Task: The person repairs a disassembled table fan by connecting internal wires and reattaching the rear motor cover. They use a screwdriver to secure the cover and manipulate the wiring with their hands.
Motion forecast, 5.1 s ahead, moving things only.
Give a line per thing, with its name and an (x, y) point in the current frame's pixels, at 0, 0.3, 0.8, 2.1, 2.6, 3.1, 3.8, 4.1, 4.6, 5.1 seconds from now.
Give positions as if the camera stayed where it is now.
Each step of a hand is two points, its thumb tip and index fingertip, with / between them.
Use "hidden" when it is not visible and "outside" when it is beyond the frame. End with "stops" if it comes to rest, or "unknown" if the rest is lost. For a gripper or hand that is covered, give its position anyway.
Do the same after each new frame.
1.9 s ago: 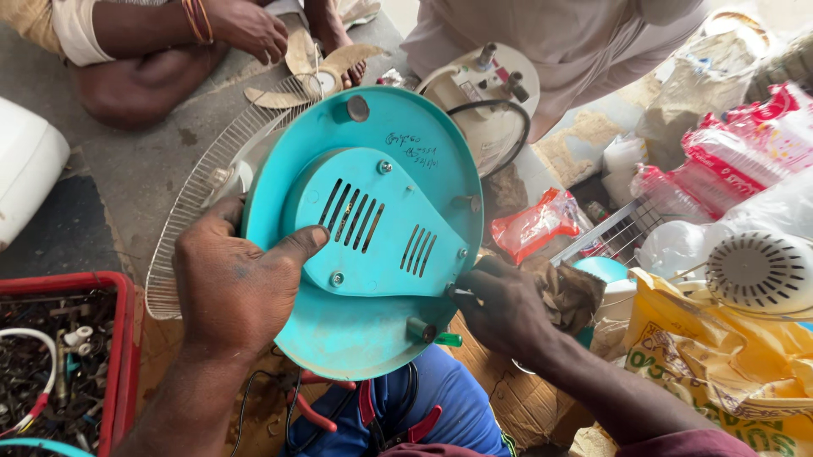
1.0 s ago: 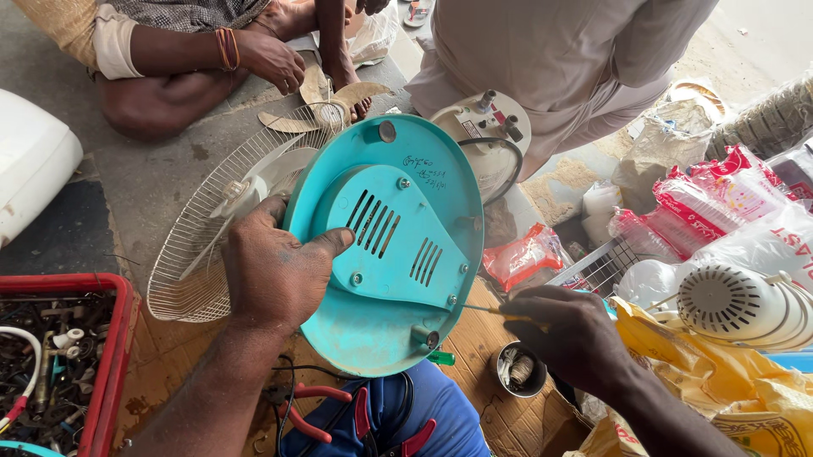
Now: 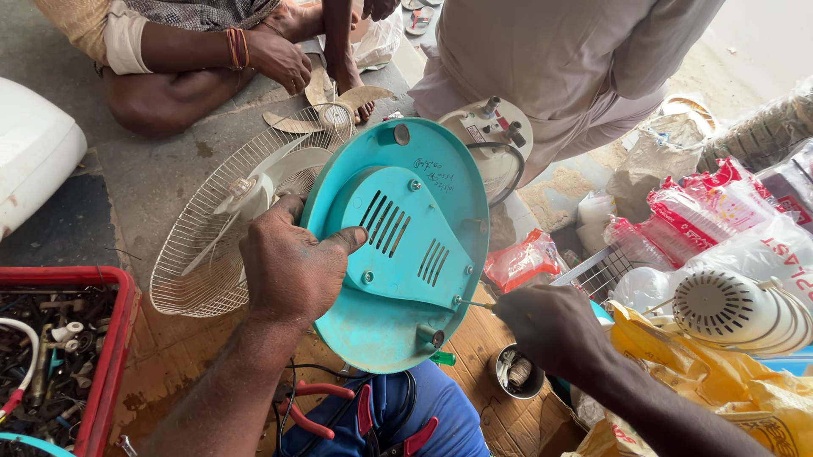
right hand: (506, 314)/(501, 306) (493, 315)/(493, 310) (502, 329)/(491, 304) (494, 317)/(488, 303) (489, 320)/(487, 299) (492, 320)/(490, 302) (490, 301)/(495, 308) (490, 314)/(485, 299) (498, 320)/(481, 296) (480, 296)/(493, 317)

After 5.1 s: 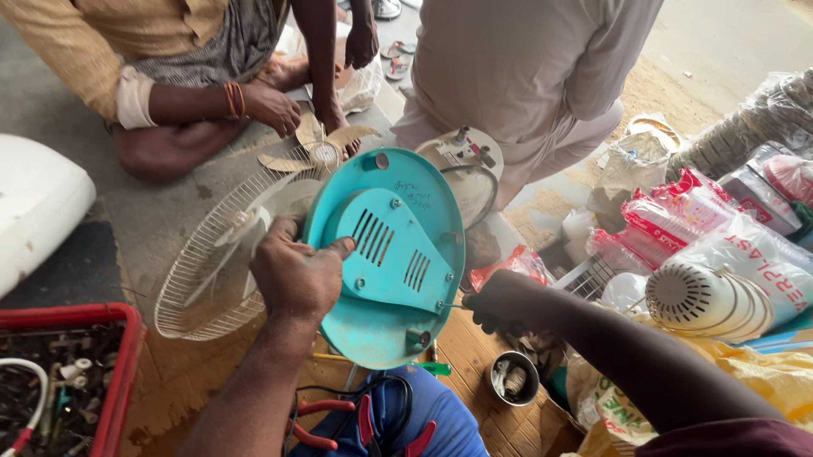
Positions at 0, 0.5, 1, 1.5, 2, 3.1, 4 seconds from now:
small yellow-handled screwdriver: (467, 307) (471, 306) (472, 302) (468, 306) (475, 304) (500, 275) (494, 273)
left hand: (350, 239)/(322, 228) (347, 241)/(329, 242) (348, 234)/(327, 232) (350, 237)/(329, 241) (348, 242)/(334, 238) stops
right hand: (466, 302)/(480, 322) (487, 313)/(474, 305) (480, 315)/(473, 301) (480, 309)/(486, 314) (487, 315)/(486, 310) (498, 282)/(497, 268) (493, 281)/(491, 266)

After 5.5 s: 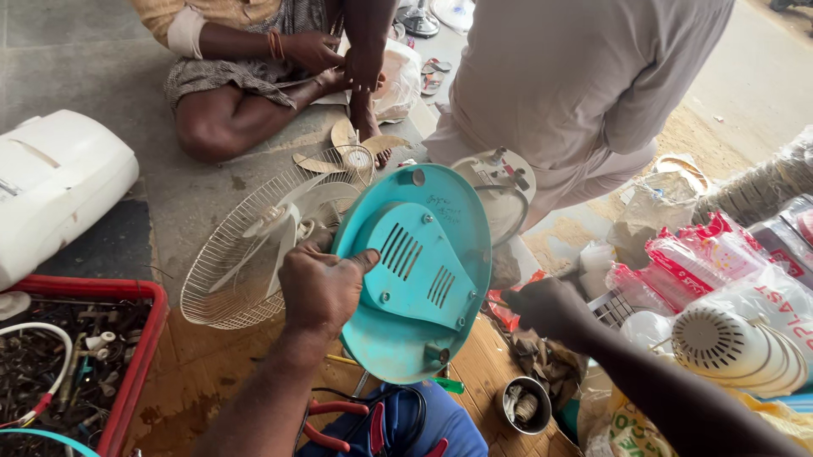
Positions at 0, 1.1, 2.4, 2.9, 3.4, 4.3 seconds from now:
left hand: (371, 251)/(354, 265) (369, 260)/(358, 255) (375, 256)/(363, 242) (374, 260)/(361, 249) stops
right hand: (508, 298)/(515, 314) (504, 302)/(512, 324) (504, 305)/(510, 315) (514, 309)/(505, 306) (506, 316)/(500, 305) (515, 312)/(503, 308)

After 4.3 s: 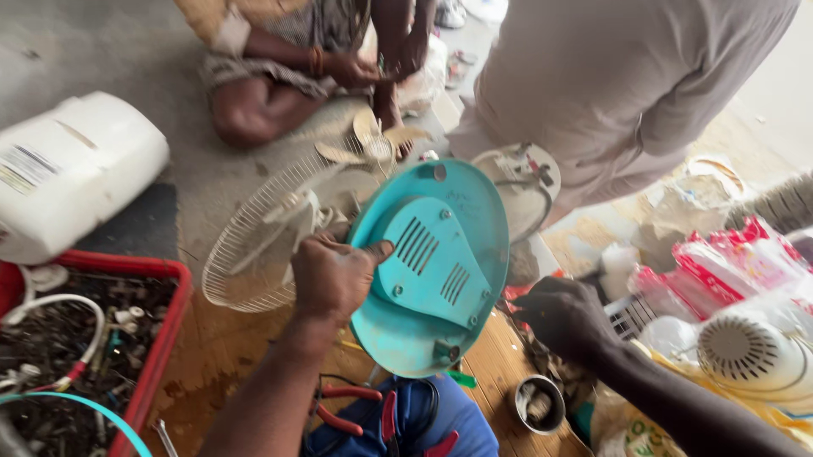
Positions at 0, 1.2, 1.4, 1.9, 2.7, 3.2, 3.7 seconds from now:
table fan with teal base and white grille: (417, 264) (419, 250) (420, 250) (426, 253) (380, 287) (361, 276) (364, 212)
small yellow-handled screwdriver: (518, 303) (448, 282) (446, 278) (446, 287) hidden hidden hidden
left hand: (390, 241)/(374, 242) (397, 228)/(389, 210) (398, 229)/(391, 217) (404, 230)/(385, 242) (426, 362)/(415, 330) (269, 340)/(277, 363) (232, 276)/(264, 289)
right hand: (531, 313)/(519, 308) (458, 298)/(452, 282) (455, 289)/(451, 280) (468, 303)/(452, 295) (525, 286)/(519, 284) (423, 203)/(426, 205) (457, 127)/(454, 111)

